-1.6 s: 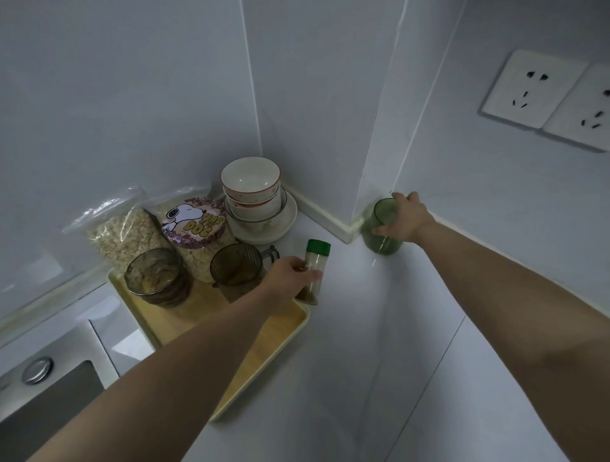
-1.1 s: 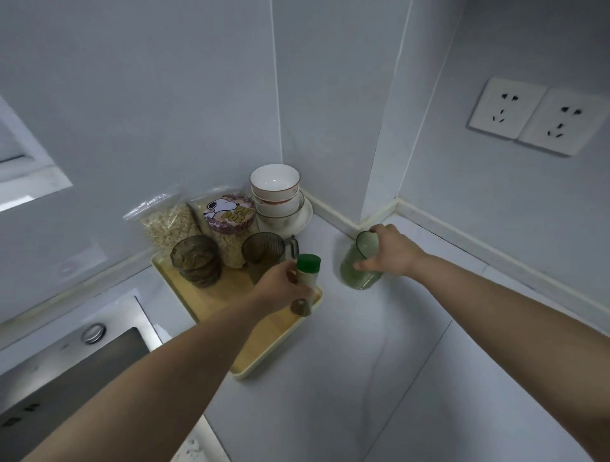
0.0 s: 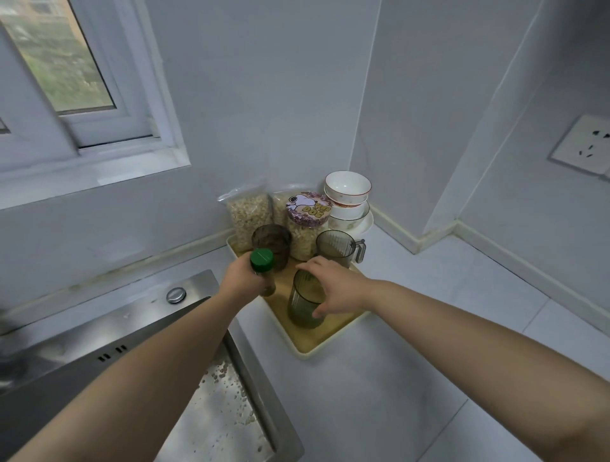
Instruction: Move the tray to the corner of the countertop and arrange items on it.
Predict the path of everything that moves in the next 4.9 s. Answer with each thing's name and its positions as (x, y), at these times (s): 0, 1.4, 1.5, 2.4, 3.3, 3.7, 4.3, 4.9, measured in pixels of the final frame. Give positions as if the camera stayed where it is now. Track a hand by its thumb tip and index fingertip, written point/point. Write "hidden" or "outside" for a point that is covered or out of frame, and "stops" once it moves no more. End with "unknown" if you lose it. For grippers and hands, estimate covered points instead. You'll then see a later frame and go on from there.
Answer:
spice bottle with green cap: (264, 271) (324, 304) (327, 301) (334, 282) (363, 268) (356, 261) (354, 257) (353, 266)
green ribbed cup: (307, 298) (300, 266) (300, 266) (280, 268) (271, 265) stops
smoky brown mug with handle: (335, 249) (335, 249) (335, 249) (335, 249) (335, 255) (327, 256) (327, 256) (317, 253)
left hand: (268, 280)/(266, 263) (335, 309)/(323, 303) (339, 305)/(328, 298) (266, 275)/(274, 269) (329, 266)/(338, 245) (326, 262)/(326, 258) (339, 261)/(330, 255) (372, 261)/(372, 238)
right hand: (310, 314)/(296, 262) (332, 287)/(327, 271) (334, 283)/(330, 272) (332, 276)/(337, 263) (362, 266)/(367, 254) (355, 257)/(359, 248) (351, 255)/(357, 233) (407, 261)/(407, 236)

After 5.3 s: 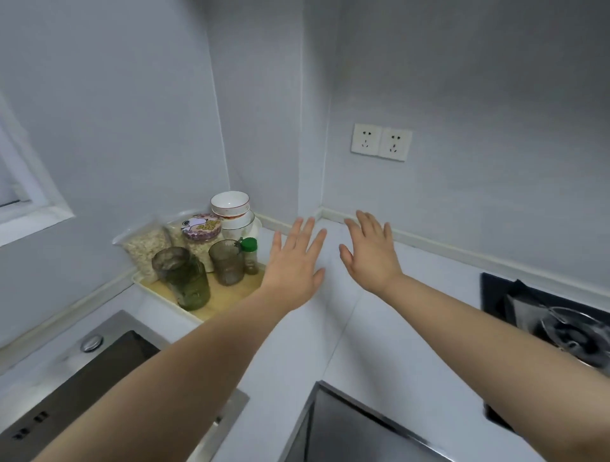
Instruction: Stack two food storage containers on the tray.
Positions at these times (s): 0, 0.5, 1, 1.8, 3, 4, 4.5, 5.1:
left hand: (324, 264)/(321, 223) (484, 357)/(484, 297) outside unknown
right hand: (342, 243)/(349, 217) (529, 349)/(551, 305) outside unknown

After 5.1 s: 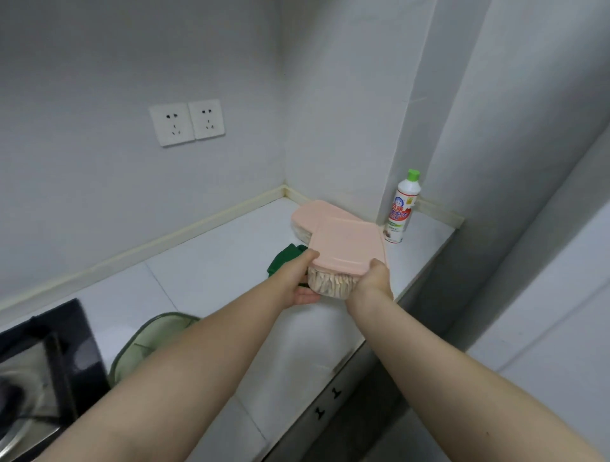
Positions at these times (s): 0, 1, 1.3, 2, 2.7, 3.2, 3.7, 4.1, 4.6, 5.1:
clear food container with pink lid: (346, 254) outside hidden hidden hidden hidden hidden hidden hidden hidden
left hand: (319, 254)/(323, 265) outside unknown
right hand: (368, 257)/(358, 267) outside unknown

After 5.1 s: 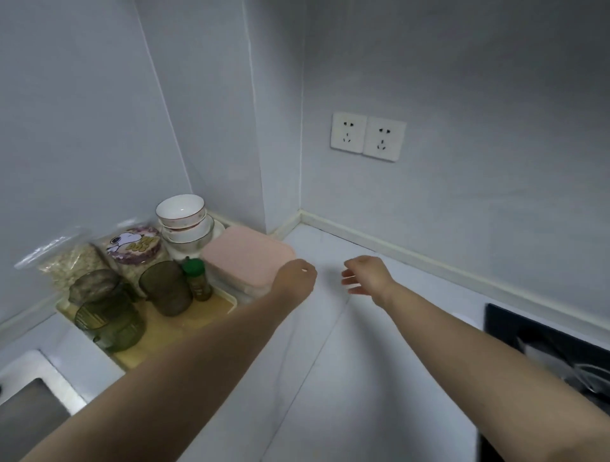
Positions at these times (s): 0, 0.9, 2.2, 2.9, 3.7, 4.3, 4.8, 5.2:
left hand: (310, 271)/(317, 276) outside unknown
right hand: (348, 264)/(345, 267) outside unknown

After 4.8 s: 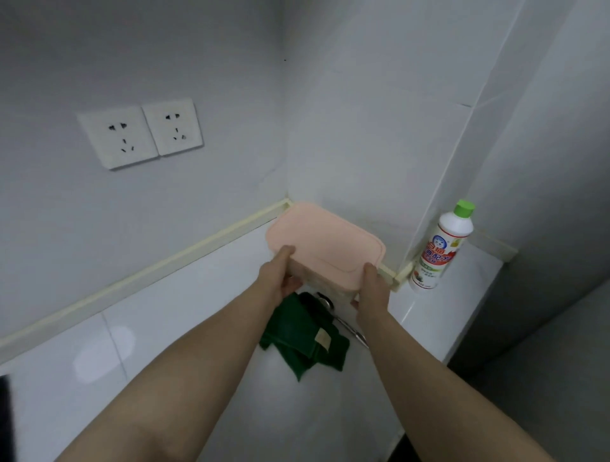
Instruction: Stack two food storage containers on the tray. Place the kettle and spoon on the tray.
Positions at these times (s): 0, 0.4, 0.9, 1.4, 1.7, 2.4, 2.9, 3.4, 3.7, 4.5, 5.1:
clear food container with pink lid: (325, 250) (258, 272) (38, 409) hidden hidden hidden hidden hidden hidden hidden hidden
left hand: (299, 248)/(298, 260) (220, 283)/(221, 293) outside unknown
right hand: (364, 265)/(360, 268) (308, 273)/(305, 278) (110, 396)/(106, 423) unknown

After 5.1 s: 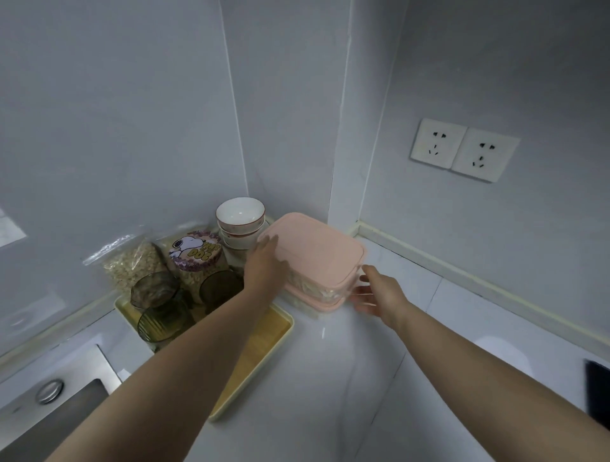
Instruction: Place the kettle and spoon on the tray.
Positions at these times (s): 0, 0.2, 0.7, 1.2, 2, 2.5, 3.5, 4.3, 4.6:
left hand: (280, 255)/(279, 238) (318, 271)/(319, 237) (468, 379)/(481, 325) outside unknown
right hand: (362, 268)/(355, 283) (381, 279)/(376, 288) (517, 388)/(536, 348) outside unknown

